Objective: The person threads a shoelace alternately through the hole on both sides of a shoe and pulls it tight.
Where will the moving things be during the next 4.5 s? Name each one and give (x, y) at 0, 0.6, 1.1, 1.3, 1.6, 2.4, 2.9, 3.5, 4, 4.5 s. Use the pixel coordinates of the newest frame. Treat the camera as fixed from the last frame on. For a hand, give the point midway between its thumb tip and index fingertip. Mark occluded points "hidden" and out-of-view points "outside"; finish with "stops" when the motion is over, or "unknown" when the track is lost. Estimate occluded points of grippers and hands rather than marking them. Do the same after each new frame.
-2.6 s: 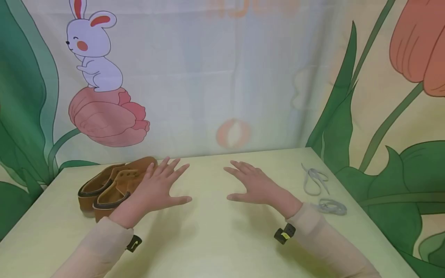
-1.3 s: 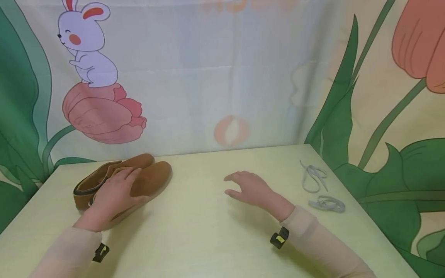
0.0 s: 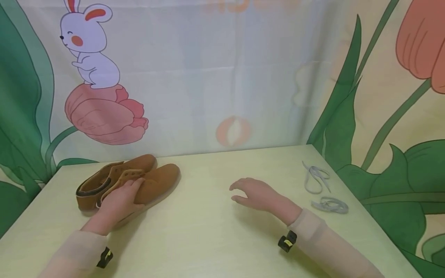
brown suede shoe: (144, 191) (165, 197) (182, 199) (189, 200) (198, 201) stops
gray shoelace: (331, 205) (331, 205) (331, 205) (331, 205) (331, 205) (331, 205) (327, 203) (325, 202) (297, 197) (249, 186)
left hand: (149, 187) (166, 190) (182, 193) (188, 194) (194, 196) (201, 192) (192, 193) stops
right hand: (226, 188) (229, 190) (233, 194) (233, 194) (233, 195) (271, 193) (314, 194) (315, 201) (288, 195) (242, 183)

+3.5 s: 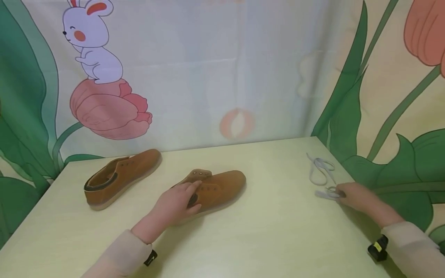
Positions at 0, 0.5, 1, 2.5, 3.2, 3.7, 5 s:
gray shoelace: (330, 194) (302, 189) (254, 179) (236, 217) (237, 213) (240, 208) (240, 216)
left hand: (197, 187) (198, 188) (197, 188) (197, 187) (197, 186) (202, 184) (205, 183)
right hand: (319, 193) (293, 187) (247, 176) (229, 200) (231, 187) (231, 165) (217, 189)

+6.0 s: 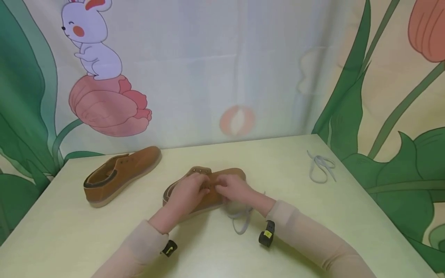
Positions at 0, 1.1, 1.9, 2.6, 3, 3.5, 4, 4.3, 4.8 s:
gray shoelace: (240, 215) (237, 209) (223, 204) (221, 193) (221, 193) (224, 196) (226, 199) stops
left hand: (206, 183) (196, 189) (196, 194) (194, 195) (191, 186) (184, 168) (189, 168) stops
right hand: (211, 181) (209, 176) (215, 136) (234, 104) (230, 111) (217, 146) (211, 170) (208, 171) (205, 167)

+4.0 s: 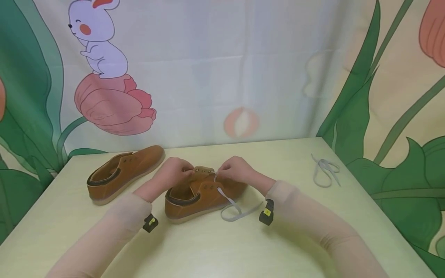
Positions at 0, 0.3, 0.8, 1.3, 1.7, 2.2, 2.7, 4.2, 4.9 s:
gray shoelace: (229, 201) (229, 201) (229, 201) (229, 201) (229, 201) (225, 196) (222, 192) (225, 194) (226, 195)
left hand: (192, 168) (192, 168) (192, 168) (192, 168) (191, 168) (191, 170) (191, 171) (200, 181) (200, 182)
right hand: (214, 171) (212, 172) (208, 168) (204, 170) (205, 165) (207, 151) (214, 119) (215, 135) (219, 167)

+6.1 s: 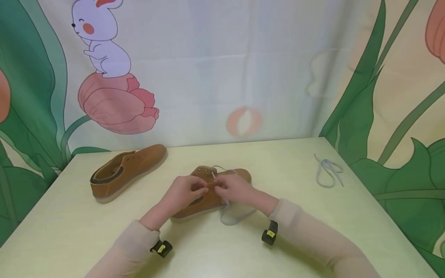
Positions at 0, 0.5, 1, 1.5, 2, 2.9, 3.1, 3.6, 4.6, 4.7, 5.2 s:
gray shoelace: (227, 204) (223, 200) (222, 195) (222, 194) (223, 198) (223, 199) (223, 199) (223, 199) (230, 202) (230, 202) (231, 189)
left hand: (204, 184) (204, 185) (204, 187) (205, 186) (205, 186) (204, 186) (204, 186) (199, 174) (200, 167) stops
right hand: (211, 183) (209, 179) (191, 150) (172, 142) (165, 148) (168, 150) (187, 145) (247, 190) (249, 190) (249, 184) (226, 145)

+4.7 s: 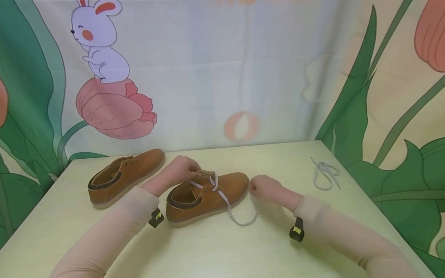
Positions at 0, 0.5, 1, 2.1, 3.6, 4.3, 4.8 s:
gray shoelace: (229, 205) (230, 192) (224, 190) (221, 189) (212, 178) stops
left hand: (198, 171) (198, 170) (198, 171) (194, 172) (193, 171) (193, 167) (197, 183)
right hand: (247, 187) (224, 149) (204, 163) (202, 169) (201, 144) (210, 146) (205, 162)

